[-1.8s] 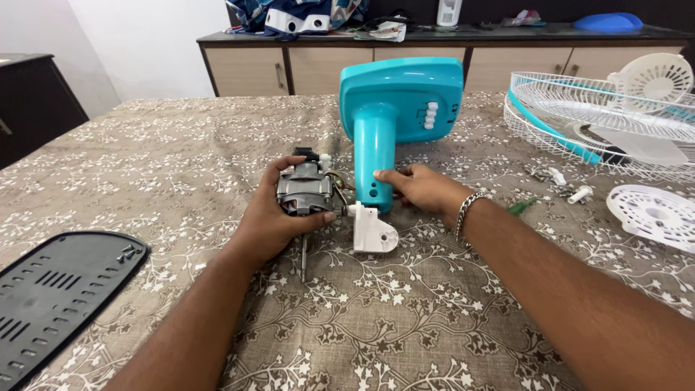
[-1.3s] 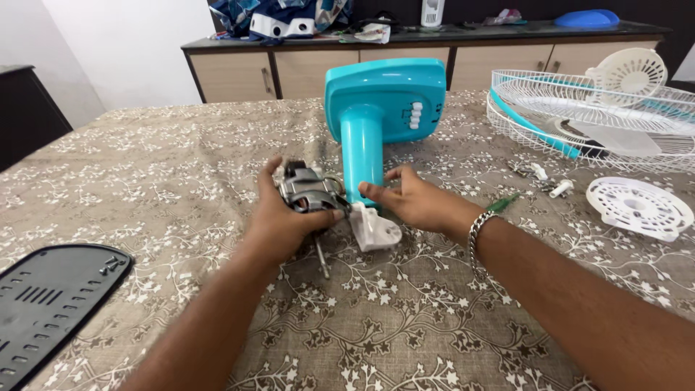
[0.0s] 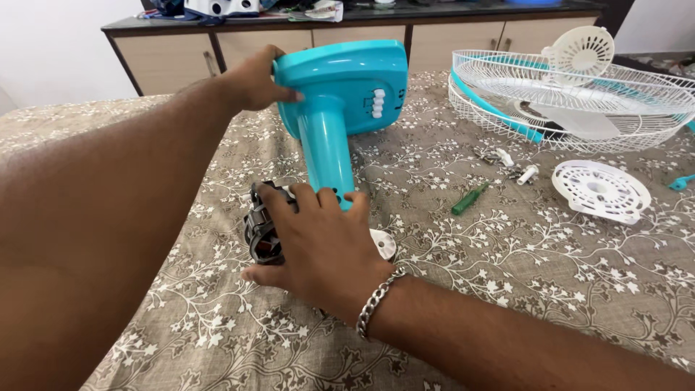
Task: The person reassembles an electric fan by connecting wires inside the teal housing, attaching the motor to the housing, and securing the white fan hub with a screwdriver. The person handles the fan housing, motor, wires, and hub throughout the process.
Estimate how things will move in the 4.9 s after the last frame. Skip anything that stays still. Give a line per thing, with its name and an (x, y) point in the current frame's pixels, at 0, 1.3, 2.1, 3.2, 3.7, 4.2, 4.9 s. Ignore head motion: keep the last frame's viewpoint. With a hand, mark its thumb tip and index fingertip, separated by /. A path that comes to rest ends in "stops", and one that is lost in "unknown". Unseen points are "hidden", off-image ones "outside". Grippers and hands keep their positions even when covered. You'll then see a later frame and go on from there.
teal fan base housing: (335, 106) (185, 144) (128, 172) stops
metal fan motor with white bracket: (276, 226) (267, 246) (269, 230) (313, 233) (313, 238) (321, 218) (307, 194)
small white oscillation knob: (528, 175) (528, 175) (528, 175) (528, 175) (522, 184) (444, 156) (322, 226)
left hand: (301, 104)/(283, 58) (170, 145)/(111, 83) (240, 213)/(238, 205) (282, 224)/(286, 243) (304, 217)/(299, 231) (315, 190)/(310, 209) (287, 177)/(292, 186)
right hand: (253, 282)/(269, 188) (268, 313)/(244, 223) (246, 281)/(291, 207) (477, 155)/(486, 142) (539, 193)/(524, 181) (449, 172)/(445, 171) (340, 226)/(333, 233)

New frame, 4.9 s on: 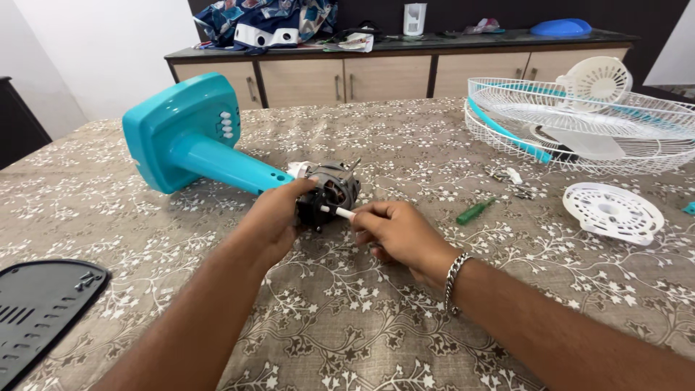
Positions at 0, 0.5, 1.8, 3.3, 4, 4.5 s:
small white oscillation knob: (343, 213) (329, 203) (325, 210) stops
left hand: (313, 178)/(317, 187) (312, 219)/(296, 200) (322, 221)/(307, 196) stops
right hand: (357, 219)/(351, 226) (351, 205)/(345, 197) (350, 212)/(347, 204) (350, 210)/(356, 198) (347, 212)/(345, 203) (353, 211)/(350, 196)

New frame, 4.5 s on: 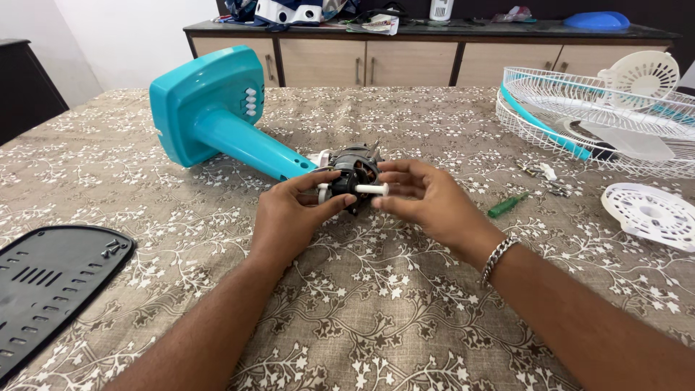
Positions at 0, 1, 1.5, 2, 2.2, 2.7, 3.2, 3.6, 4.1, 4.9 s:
left hand: (349, 204)/(335, 178) (341, 174)/(328, 173) (340, 164)/(326, 165) (350, 185)/(340, 169) (349, 185)/(340, 175) (350, 186)/(341, 173) (349, 186)/(339, 173) (347, 184)/(337, 173) (347, 185)/(337, 174) (265, 149)/(252, 159)
right hand: (384, 195)/(380, 179) (375, 188)/(378, 201) (360, 199)/(370, 197) (370, 193)/(378, 191) (378, 188)/(380, 198) (373, 197)/(377, 193) (371, 205)/(380, 197) (377, 191)/(376, 192) (371, 194)/(377, 198) (356, 167)/(349, 139)

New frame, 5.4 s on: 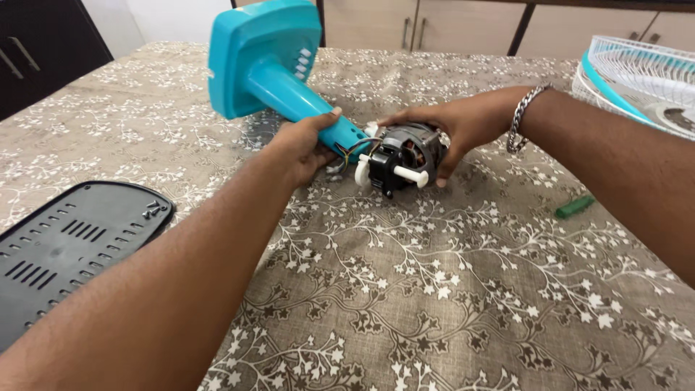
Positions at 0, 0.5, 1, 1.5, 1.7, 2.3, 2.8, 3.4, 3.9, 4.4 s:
teal fan base housing: (274, 77) (323, 66) (483, 38) (560, 51) (560, 51) (531, 59) (535, 64) (533, 64) (548, 62) (548, 62)
metal fan motor with white bracket: (407, 154) (416, 165) (411, 169) (407, 178) (412, 183) (403, 186) (408, 183) (407, 175) (400, 179) (418, 177)
small white oscillation knob: (412, 175) (402, 203) (358, 177) (354, 172) (356, 173) (344, 168) (359, 151) (375, 133) (365, 140) hidden
left hand: (335, 111)/(321, 116) (352, 99)/(345, 112) (423, 115)/(411, 91) (395, 115)/(389, 104) (374, 140)/(366, 135) (372, 177)/(366, 141) (388, 137)/(385, 113) (381, 124)/(387, 130) (376, 131)/(367, 135) (415, 237)/(410, 136)
right hand: (443, 189)/(380, 120) (437, 204)/(404, 132) (406, 220)/(429, 139) (392, 214)/(432, 152) (406, 188)/(434, 166) (503, 75)/(492, 103) (489, 70)/(531, 77) (485, 113)/(527, 95) (467, 264)/(481, 181) (576, 198)/(596, 171)

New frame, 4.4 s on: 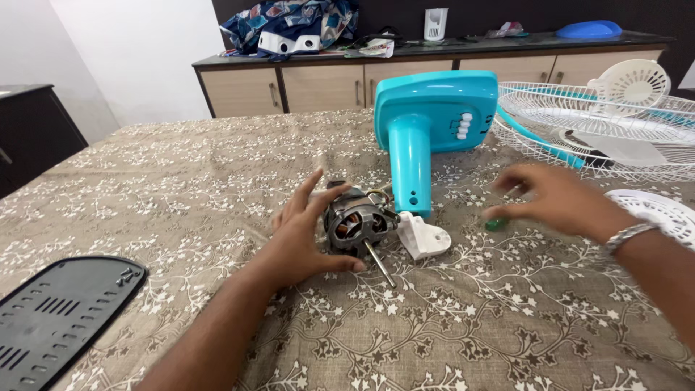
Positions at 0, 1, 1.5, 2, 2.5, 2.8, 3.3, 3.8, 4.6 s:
metal fan motor with white bracket: (356, 219) (354, 218) (349, 224) (348, 208) (347, 190) (353, 196) (353, 195) (343, 195) (351, 223)
round white perforated motor cover: (655, 216) (517, 178) (405, 199) (444, 180) (450, 234) (426, 221) (424, 219) (413, 201) (434, 233)
left hand: (359, 271)/(346, 187) (345, 267)/(327, 179) (354, 270)/(368, 200) (350, 230)/(354, 178) (347, 184)/(337, 161) (361, 201)/(346, 166) (356, 196)/(343, 167) (340, 194)/(330, 165) (359, 250)/(331, 186)
right hand: (487, 220)/(503, 196) (556, 169)/(540, 180) (444, 180)/(414, 196) (464, 183)/(464, 172) (456, 157)/(449, 214) (430, 172)/(417, 195) (431, 173)/(424, 211) (424, 169)/(421, 173) (443, 224)/(438, 205)

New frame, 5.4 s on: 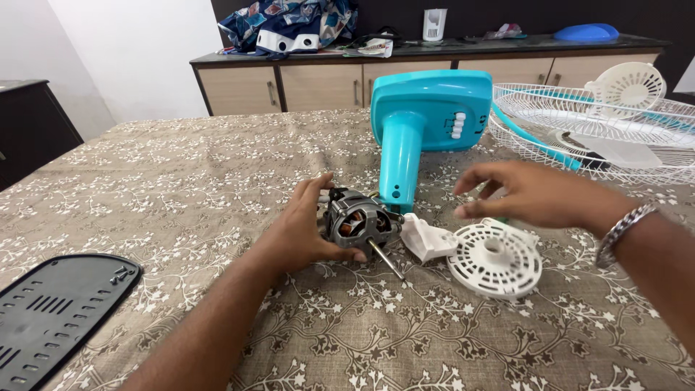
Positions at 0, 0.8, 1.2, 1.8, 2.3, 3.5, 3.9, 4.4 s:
metal fan motor with white bracket: (357, 223) (345, 222) (356, 223) (349, 215) (349, 218) (349, 215) (349, 210) (331, 185)
left hand: (363, 262)/(329, 174) (304, 201)/(308, 197) (303, 195)/(306, 204) (299, 189)/(299, 218) (308, 202)/(301, 211) (328, 256)/(323, 176) (346, 252)/(337, 181) (352, 222)/(314, 157)
right hand: (461, 216)/(466, 204) (341, 282)/(352, 213) (382, 259)/(387, 291) (374, 231)/(374, 254) (376, 234)/(371, 258) (381, 208)/(394, 227) (393, 181)/(398, 235) (488, 305)/(477, 231)

